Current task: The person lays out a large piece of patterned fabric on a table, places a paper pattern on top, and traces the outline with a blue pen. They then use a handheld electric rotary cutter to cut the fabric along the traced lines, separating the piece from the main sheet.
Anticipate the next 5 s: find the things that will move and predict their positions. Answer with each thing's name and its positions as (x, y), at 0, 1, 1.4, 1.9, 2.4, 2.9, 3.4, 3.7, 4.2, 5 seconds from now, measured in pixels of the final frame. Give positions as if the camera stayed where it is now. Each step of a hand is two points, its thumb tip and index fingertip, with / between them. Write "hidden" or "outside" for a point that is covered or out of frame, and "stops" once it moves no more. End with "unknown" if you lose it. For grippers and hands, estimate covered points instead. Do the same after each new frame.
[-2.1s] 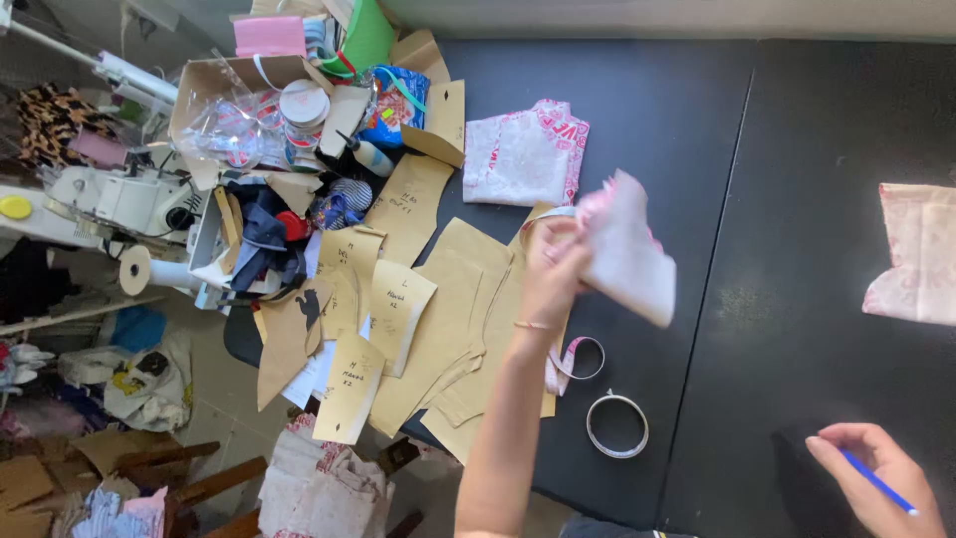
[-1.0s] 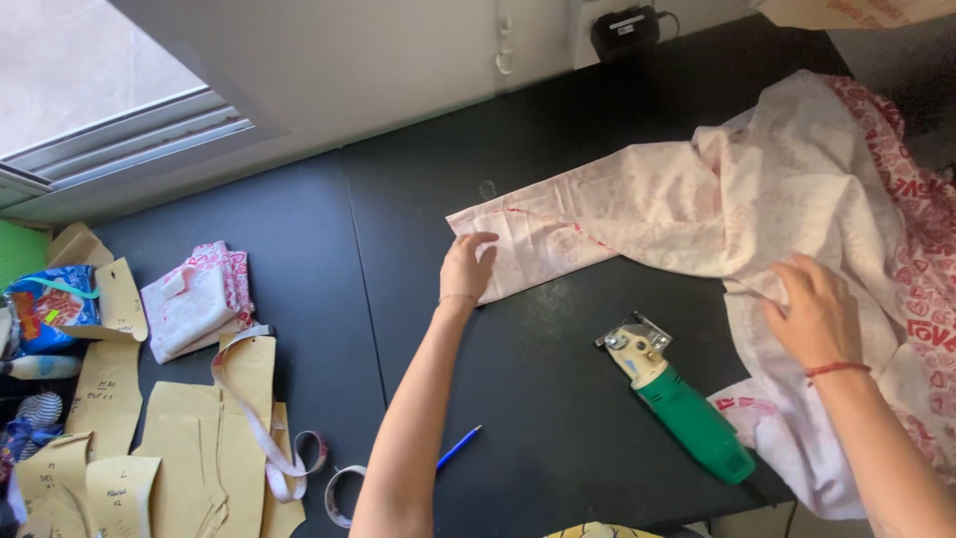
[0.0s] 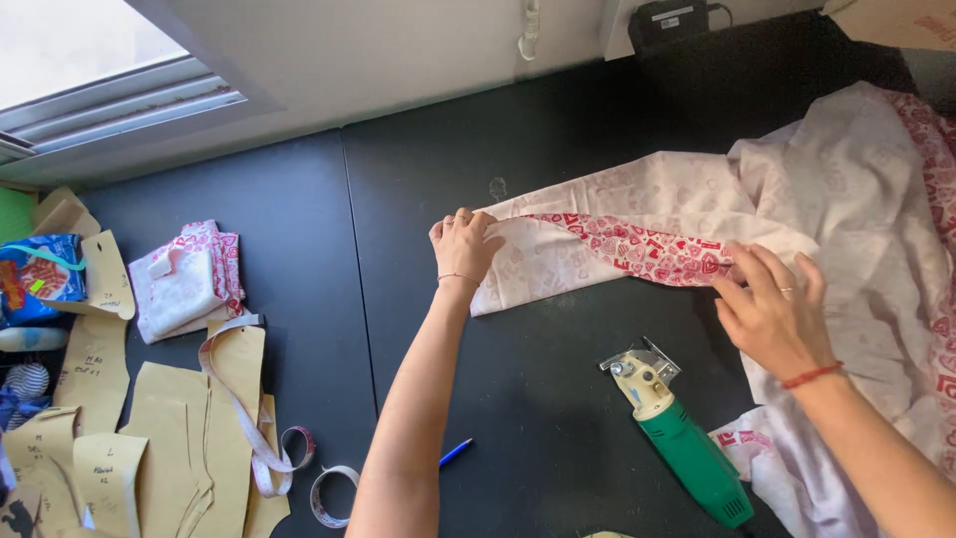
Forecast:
blue pen: (454, 453) (454, 453) (454, 453) (454, 453) (454, 453) (402, 460) (381, 487) stops
large red and white patterned fabric: (799, 239) (758, 238) (707, 262) (689, 262) (525, 277) (531, 278) (529, 277) (550, 329) (526, 347) (515, 338)
green electric rotary cutter: (680, 436) (680, 436) (661, 420) outside outside outside outside stops
left hand: (500, 239)/(492, 226) (275, 168)/(275, 163) (416, 270)/(393, 268) (512, 220)/(504, 237) (410, 290)/(390, 267) (405, 468)/(391, 474) (546, 438)/(523, 430) outside/(435, 472) outside (441, 513)/(438, 507)
right hand: (723, 287)/(719, 284) (731, 345)/(726, 309) (637, 453)/(674, 392) outside unknown

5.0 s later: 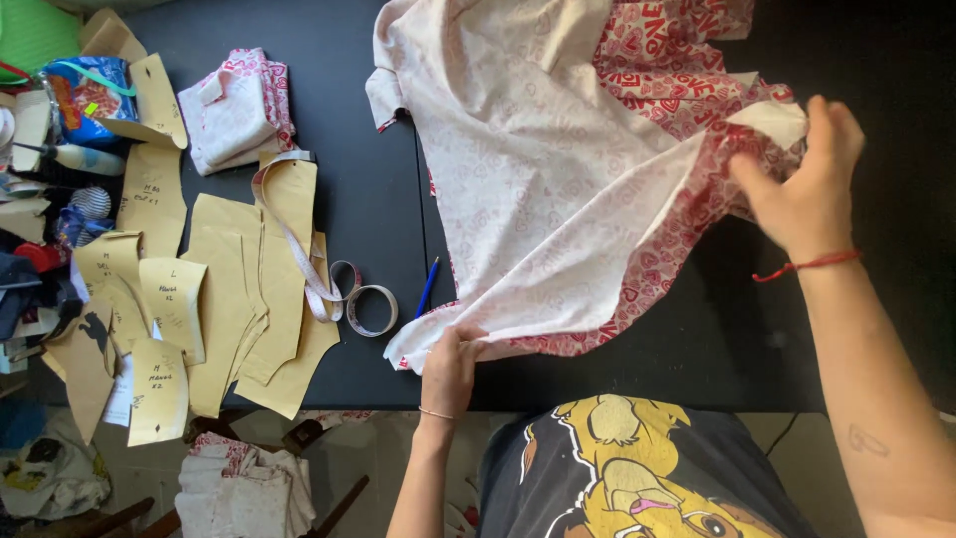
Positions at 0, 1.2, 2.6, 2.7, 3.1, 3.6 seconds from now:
left hand: (477, 341)/(474, 336) (402, 347)/(414, 363) (446, 393)/(445, 383) (446, 393)/(447, 383) (448, 396)/(451, 386) (441, 390)/(448, 389)
right hand: (742, 165)/(779, 111) (808, 178)/(802, 173) (831, 210)/(813, 198) (808, 229)/(788, 216) (766, 205)/(770, 203) (837, 194)/(801, 208)

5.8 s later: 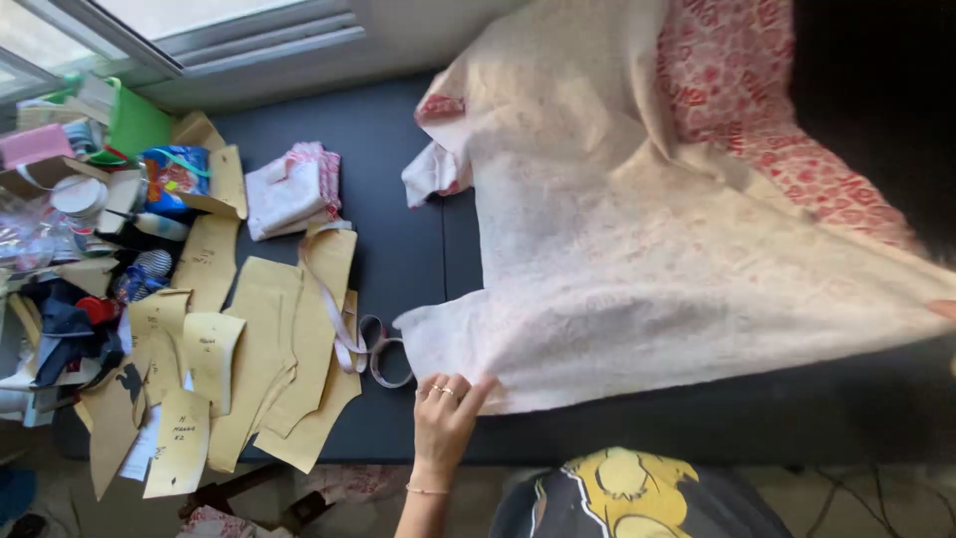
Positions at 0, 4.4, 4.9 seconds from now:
large red and white patterned fabric: (657, 217) (622, 263) (621, 268)
left hand: (475, 377)/(486, 376) (364, 290)/(376, 293) (357, 377)/(363, 363)

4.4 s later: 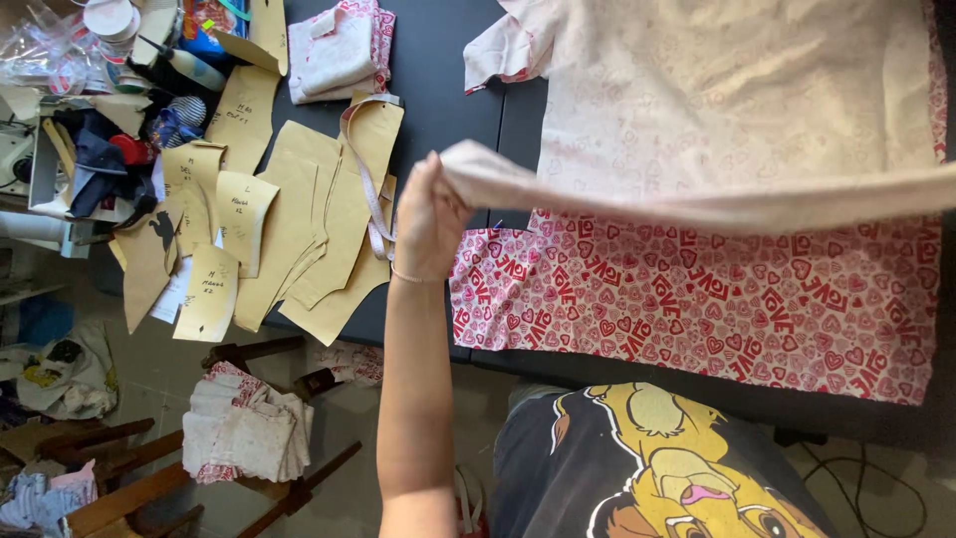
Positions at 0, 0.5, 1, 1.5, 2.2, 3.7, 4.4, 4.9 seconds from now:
blue pen: hidden hidden hidden hidden (495, 224) hidden (594, 151) (441, 230)
large red and white patterned fabric: (717, 179) (715, 181) (721, 209) (722, 214) (720, 200) (493, 124) (366, 167) (366, 167)
bunch of long brown paper patterns: (291, 217) (291, 217) (291, 217) (291, 217) (291, 217) (291, 217) (291, 217) (257, 173)
left hand: (430, 160)/(442, 167) (412, 251)/(419, 239) (467, 311)/(462, 315) (462, 325)/(452, 320) (464, 329)/(450, 333) (437, 319)/(433, 291) (326, 257)/(311, 240) (228, 226)/(222, 211)

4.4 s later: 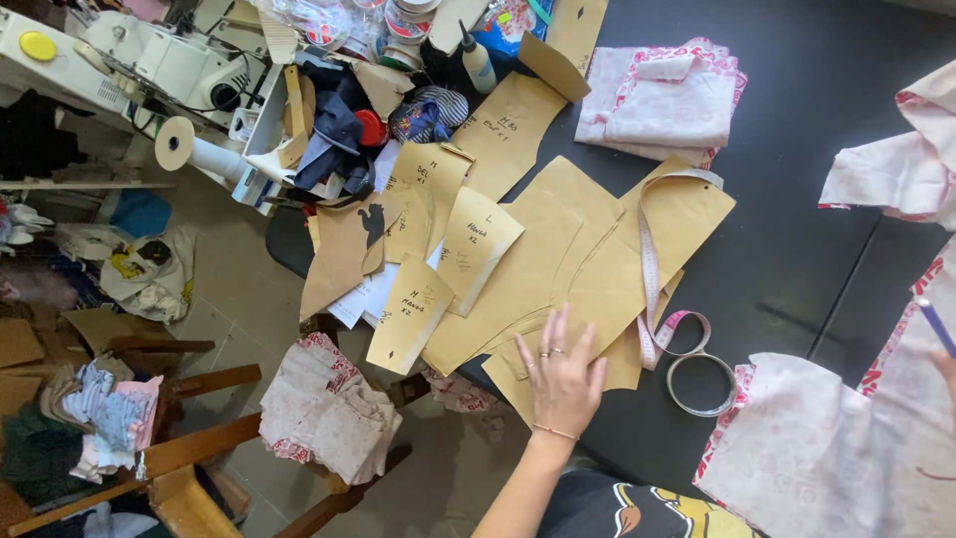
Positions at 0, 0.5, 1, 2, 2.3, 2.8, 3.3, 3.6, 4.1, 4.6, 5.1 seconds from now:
blue pen: (937, 324) (834, 425) (759, 399) (806, 371) outside outside outside outside outside outside outside
large red and white patterned fabric: (881, 389) (881, 389) (881, 389) (881, 389) (881, 389) (881, 389) outside outside outside stops
long peaked brown paper pattern: hidden (545, 205) (540, 247) (687, 324) outside outside outside outside outside outside outside
bunch of long brown paper patterns: (526, 262) (532, 222) (542, 209) (593, 313) stops
left hand: (601, 361)/(592, 335) (514, 294)/(520, 277) (488, 266)/(470, 244) (625, 311)/(647, 309) (937, 503)/outside outside (769, 478)/(736, 453) (749, 484)/(737, 466) outside/(928, 531) (874, 535)/(857, 502) (754, 472)/(763, 453)
right hand: (924, 354)/(934, 355) (787, 370)/(768, 356) (709, 353)/(686, 338) (763, 363)/(838, 306) outside outside outside outside outside outside outside

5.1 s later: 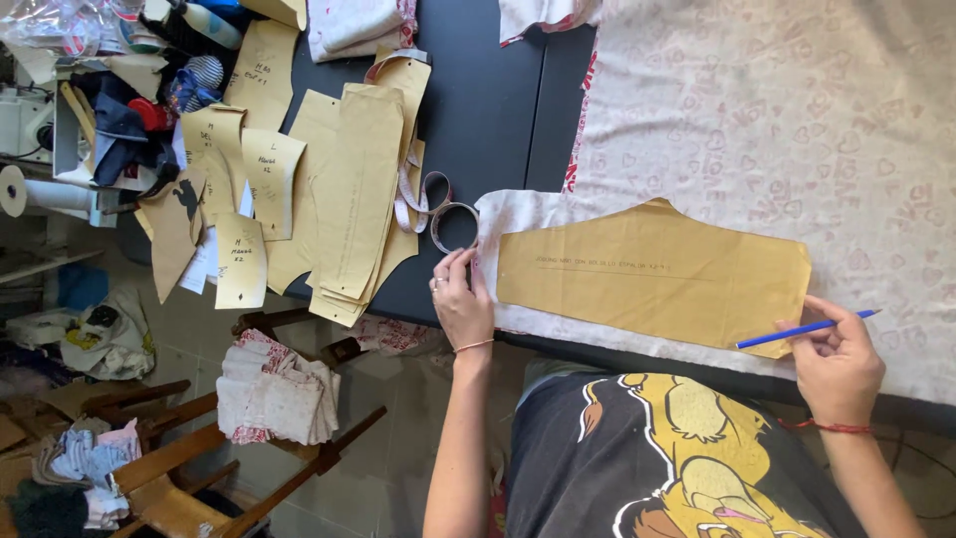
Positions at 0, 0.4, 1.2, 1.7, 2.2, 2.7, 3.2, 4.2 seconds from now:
blue pen: (804, 329) (780, 322) (790, 318) (783, 317) (787, 317) (783, 317) (666, 242) (490, 256)
long peaked brown paper pattern: (653, 278) (636, 272) (643, 278) (638, 281) (638, 276) (639, 272) (625, 267) (625, 267)
left hand: (477, 271)/(475, 253) (449, 254)/(446, 228) (478, 256)/(472, 238) (480, 289)/(474, 291) (555, 307)/(536, 267) (581, 310)/(540, 256) (580, 313)/(537, 258) (580, 309)/(551, 286)
right hand: (783, 319)/(807, 299) (781, 317)/(790, 293) (777, 314)/(797, 287) (773, 313)/(791, 290) (778, 315)/(793, 289) (776, 311)/(790, 291) (627, 249)/(623, 250) (475, 279)/(472, 271)

